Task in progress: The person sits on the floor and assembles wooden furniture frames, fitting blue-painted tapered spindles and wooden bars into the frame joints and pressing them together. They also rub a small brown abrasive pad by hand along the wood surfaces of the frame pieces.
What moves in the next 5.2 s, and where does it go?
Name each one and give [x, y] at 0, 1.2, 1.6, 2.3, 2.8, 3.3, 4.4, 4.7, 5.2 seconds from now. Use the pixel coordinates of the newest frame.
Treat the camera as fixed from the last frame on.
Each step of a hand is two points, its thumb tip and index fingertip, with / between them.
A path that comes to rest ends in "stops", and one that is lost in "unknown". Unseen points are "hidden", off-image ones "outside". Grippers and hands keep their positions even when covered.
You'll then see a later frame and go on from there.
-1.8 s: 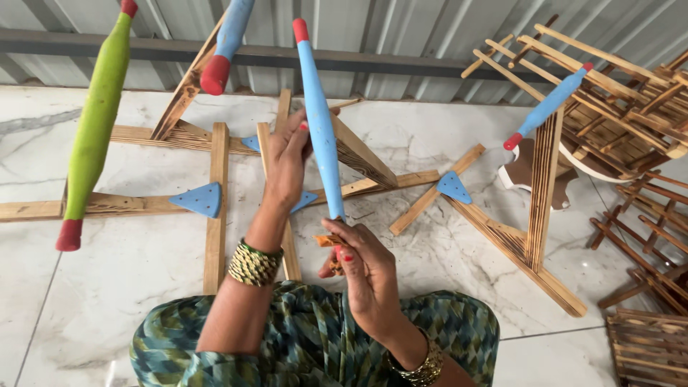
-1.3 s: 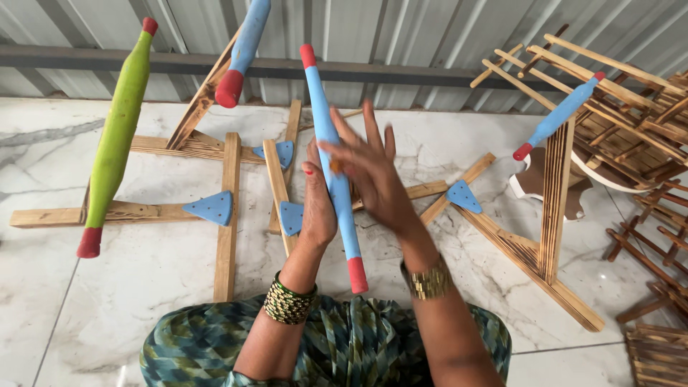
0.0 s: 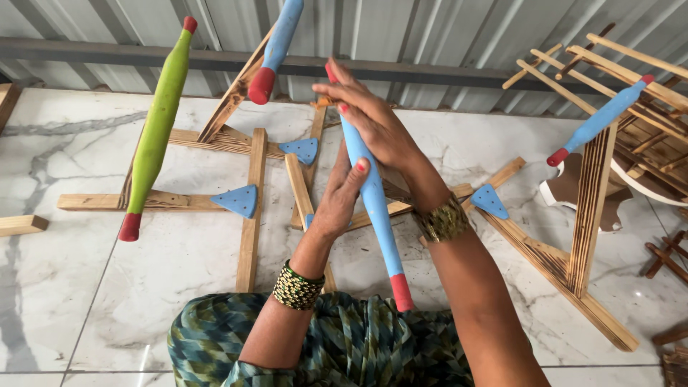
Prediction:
wooden walker frame with blue red-tipped handle: [372, 188] [383, 181] [384, 178] [383, 180] [375, 179] [382, 182] [380, 179] [365, 185] [385, 182]
small brown abrasive pad: [324, 101] hidden [417, 215] [415, 191] [457, 220] [419, 239] [409, 163] [380, 177] [426, 205]
left hand: [362, 160]/[356, 127] [359, 143]/[338, 112] [360, 140]/[337, 104] [358, 144]/[339, 110] [355, 149]/[334, 114] [356, 149]/[335, 114] [361, 145]/[340, 111] [358, 147]/[336, 111] [357, 148]/[336, 114]
right hand: [339, 109]/[315, 89] [401, 271]/[408, 251] [425, 215]/[430, 200] [417, 186]/[412, 179] [392, 179]/[392, 163] [415, 255]/[429, 245] [418, 157]/[422, 148] [383, 190]/[380, 166] [429, 202]/[423, 196]

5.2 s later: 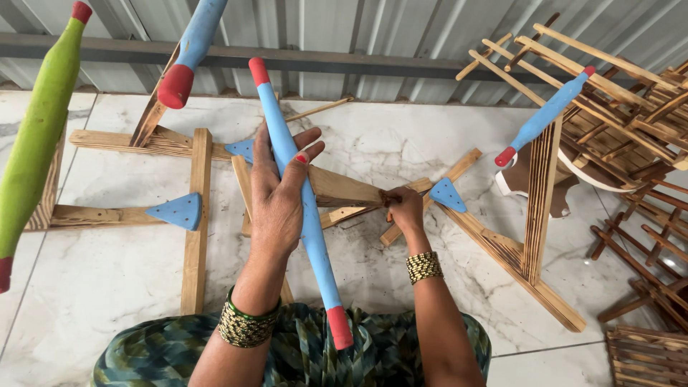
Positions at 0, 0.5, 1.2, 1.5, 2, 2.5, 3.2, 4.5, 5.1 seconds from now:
wooden walker frame with blue red-tipped handle: [333, 189] [313, 190] [332, 187] [317, 193] [332, 186] [324, 195] [327, 181] stops
small brown abrasive pad: [387, 202] [321, 181] [380, 193] [323, 180] [374, 189] [297, 161] [334, 195] [344, 175] [347, 185]
left hand: [300, 154]/[275, 116] [299, 157]/[276, 118] [305, 156]/[280, 120] [304, 154]/[282, 116] [301, 149]/[284, 114] [292, 145]/[286, 114] [301, 144]/[291, 116] [300, 151]/[295, 122] [302, 153]/[296, 127]
right hand: [390, 199]/[383, 192] [342, 194]/[330, 179] [382, 200]/[377, 190] [339, 187]/[329, 175] [378, 188]/[372, 183] [319, 155]/[301, 147] [337, 204]/[336, 203] [351, 178]/[343, 171] [360, 193]/[349, 186]

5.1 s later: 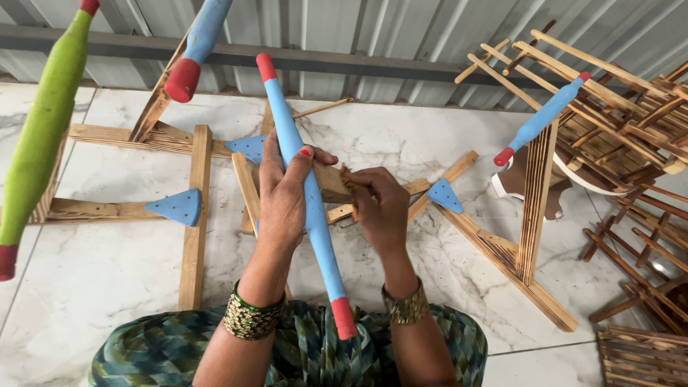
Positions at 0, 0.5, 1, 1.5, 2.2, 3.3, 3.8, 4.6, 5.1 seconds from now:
wooden walker frame with blue red-tipped handle: [329, 183] [336, 185] [334, 157] [335, 166] [340, 178] [338, 181] [327, 206] [326, 182] [344, 190]
small brown abrasive pad: [348, 183] [385, 203] [362, 177] [380, 196] [339, 272] outside [315, 182] [336, 152] [367, 177]
left hand: [305, 149]/[299, 124] [305, 149]/[303, 131] [300, 102]/[298, 92] [301, 117]/[293, 90] [305, 135]/[304, 115] [299, 131]/[304, 115] [287, 136]/[304, 119] [278, 147]/[303, 126] [342, 205]/[319, 158]
right hand: [360, 192]/[349, 184] [391, 196]/[388, 188] [360, 180]/[363, 176] [381, 191]/[383, 193] [349, 274]/[342, 275] outside [329, 190]/[310, 179] [339, 161]/[331, 150] [373, 178]/[366, 178]

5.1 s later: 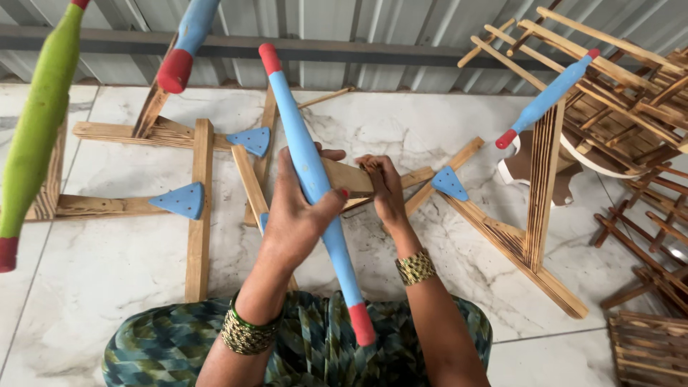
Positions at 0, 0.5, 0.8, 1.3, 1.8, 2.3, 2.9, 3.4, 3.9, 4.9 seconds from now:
wooden walker frame with blue red-tipped handle: [342, 178] [360, 208] [347, 218] [360, 254] [345, 264] [344, 273] [366, 265] [364, 266] [354, 261] [356, 262]
small brown abrasive pad: [369, 167] [385, 163] [388, 184] [399, 220] [346, 255] [355, 258] [405, 220] [393, 228] [377, 242] [381, 239]
left hand: [341, 193]/[317, 146] [351, 272]/[343, 183] [318, 270]/[333, 193] [318, 297]/[304, 241] [332, 292]/[303, 258] [332, 301]/[306, 269] [328, 312]/[300, 279] [322, 321]/[296, 289] [324, 301]/[295, 274] [325, 302]/[296, 270]
right hand: [375, 167]/[368, 168] [397, 166]/[389, 166] [398, 188]/[390, 182] [407, 222]/[403, 217] [358, 257]/[352, 247] [360, 264]/[350, 257] [412, 218]/[401, 211] [399, 226]/[392, 223] [382, 245]/[373, 241] [389, 248]/[377, 236]

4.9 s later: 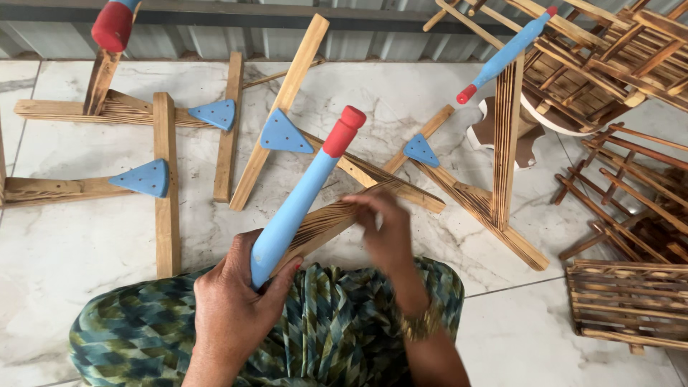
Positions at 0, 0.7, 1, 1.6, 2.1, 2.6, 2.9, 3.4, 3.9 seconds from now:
wooden walker frame with blue red-tipped handle: [326, 224] [339, 218] [343, 221] [355, 214] [339, 231] [353, 225] [354, 225] [364, 212] [374, 200]
small brown abrasive pad: [353, 204] [397, 194] [393, 202] [390, 186] [333, 166] [393, 183] [352, 158] [415, 184] [381, 171]
left hand: [297, 264]/[267, 236] [296, 267]/[270, 244] [299, 284]/[273, 261] [302, 289]/[277, 255] [308, 303]/[286, 268] [308, 313]/[285, 283] [310, 310]/[284, 282] [304, 311]/[279, 282] [302, 305]/[278, 276]
right hand: [361, 213]/[348, 201] [403, 186]/[400, 180] [397, 185]/[386, 185] [387, 186]/[382, 181] [335, 167]/[330, 166] [387, 184]/[382, 180] [345, 157]/[343, 156] [414, 186]/[407, 180] [377, 172]/[373, 170]

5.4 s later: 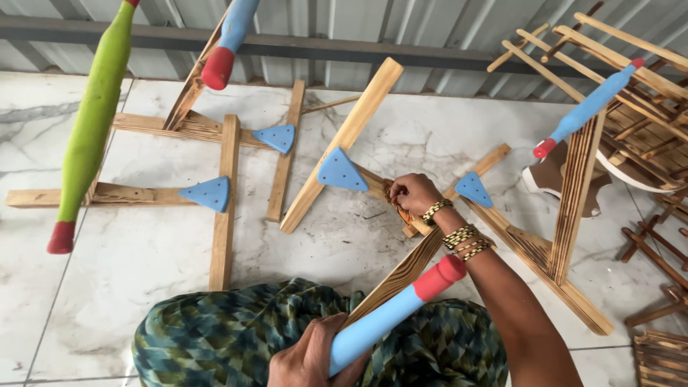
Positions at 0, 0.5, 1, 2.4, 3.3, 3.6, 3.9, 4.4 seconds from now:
wooden walker frame with blue red-tipped handle: [409, 269] [399, 284] [397, 286] [402, 288] [404, 266] [409, 255] [423, 246] [426, 243]
small brown abrasive pad: [396, 199] [339, 163] hidden [366, 171] [407, 210] [435, 213] hidden hidden
left hand: [361, 349]/[340, 319] [367, 360]/[352, 321] [371, 358]/[354, 320] [359, 349]/[355, 334] [357, 354]/[337, 318] [352, 349]/[332, 314] [348, 343]/[329, 310] [347, 346]/[326, 307]
right hand: [395, 198]/[391, 196] [344, 166]/[338, 156] [342, 179]/[332, 177] [358, 164]/[354, 162] [402, 198]/[399, 196] [434, 212]/[429, 207] [407, 196]/[404, 196] [438, 211]/[429, 205]

